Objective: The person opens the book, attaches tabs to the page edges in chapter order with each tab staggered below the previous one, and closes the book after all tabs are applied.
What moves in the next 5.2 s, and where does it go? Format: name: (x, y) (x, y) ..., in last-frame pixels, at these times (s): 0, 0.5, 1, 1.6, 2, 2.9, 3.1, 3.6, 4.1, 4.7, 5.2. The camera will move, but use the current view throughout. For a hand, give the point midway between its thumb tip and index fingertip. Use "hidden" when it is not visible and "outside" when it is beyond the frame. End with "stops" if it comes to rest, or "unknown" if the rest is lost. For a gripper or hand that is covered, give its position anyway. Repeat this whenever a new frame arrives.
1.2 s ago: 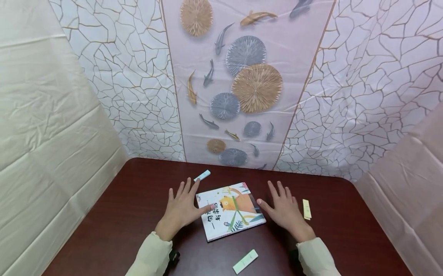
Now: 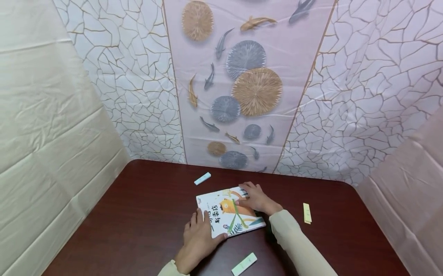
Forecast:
children's picture book: (230, 212) (231, 213) (228, 214) (228, 216) (226, 217) (217, 219) stops
blue sticky tab: (203, 179) (203, 179) (203, 179) (203, 179) (203, 179) (203, 179) (203, 179) (203, 179) (202, 180) (206, 182) (222, 184)
left hand: (221, 222) (218, 219) (211, 210) (221, 209) (230, 218) (218, 220) stops
right hand: (242, 192) (248, 197) (257, 209) (252, 223) (249, 233) (241, 218) (240, 205) (219, 181) (205, 178) (208, 181) (225, 185)

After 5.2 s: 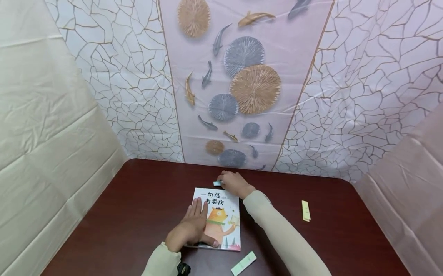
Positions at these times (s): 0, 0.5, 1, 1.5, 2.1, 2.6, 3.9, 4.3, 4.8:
blue sticky tab: (221, 183) (245, 188) (260, 196) (263, 197) stops
yellow sticky tab: (306, 211) (306, 211) (306, 211) (306, 211) (306, 211) hidden (292, 216) (293, 221) (291, 223)
right hand: (223, 183) (247, 188) (262, 195) (265, 196) (270, 196) (286, 199) (293, 214) (292, 211) (293, 222)

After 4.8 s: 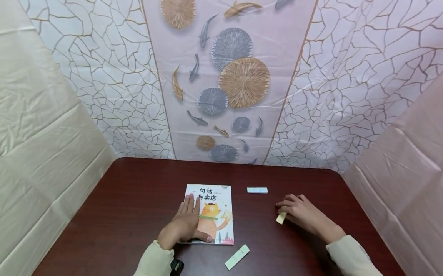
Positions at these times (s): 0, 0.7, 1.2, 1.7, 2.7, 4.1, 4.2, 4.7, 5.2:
yellow sticky tab: (282, 215) (264, 210) stops
green sticky tab: (237, 257) (237, 257) (237, 257) (237, 257) (235, 260) (260, 235) (262, 233) stops
right hand: (284, 214) (267, 209) (262, 208) (262, 209) (237, 260) (262, 234) (262, 232) stops

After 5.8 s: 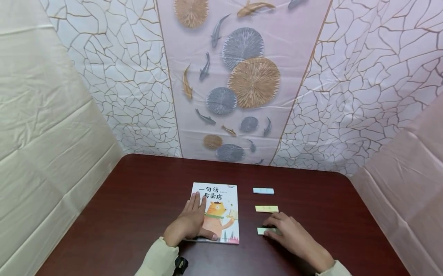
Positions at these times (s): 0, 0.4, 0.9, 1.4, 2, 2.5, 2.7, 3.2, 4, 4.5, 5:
children's picture book: (213, 212) (214, 212) (219, 217) (220, 217) (220, 217) (220, 216) (219, 216) (219, 219) (199, 216) stops
green sticky tab: (267, 231) (275, 242) stops
right hand: (268, 228) (261, 212) (239, 201) (236, 198) (234, 197) (245, 185) (245, 192) (222, 206) (229, 225) stops

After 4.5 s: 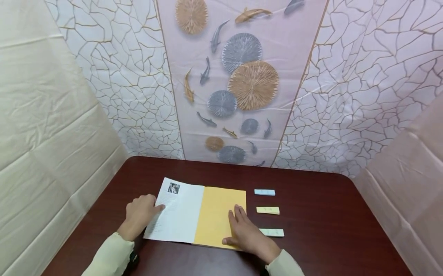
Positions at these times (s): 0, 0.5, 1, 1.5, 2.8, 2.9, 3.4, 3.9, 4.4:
left hand: (164, 209) (192, 205) (212, 210) (213, 211) (216, 211) (218, 212) (221, 199) (206, 197) (171, 197)
right hand: (230, 225) (230, 225) (230, 225) (236, 214) (244, 178) (248, 178) (226, 202) (221, 205) (213, 226)

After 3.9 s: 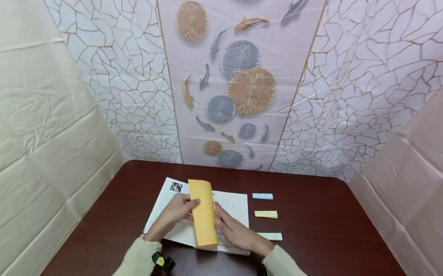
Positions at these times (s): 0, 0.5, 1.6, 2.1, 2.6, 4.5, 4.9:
left hand: (204, 201) (169, 201) (207, 214) stops
right hand: (219, 208) (212, 230) (212, 231) (219, 219) (236, 200) (210, 214) (206, 222)

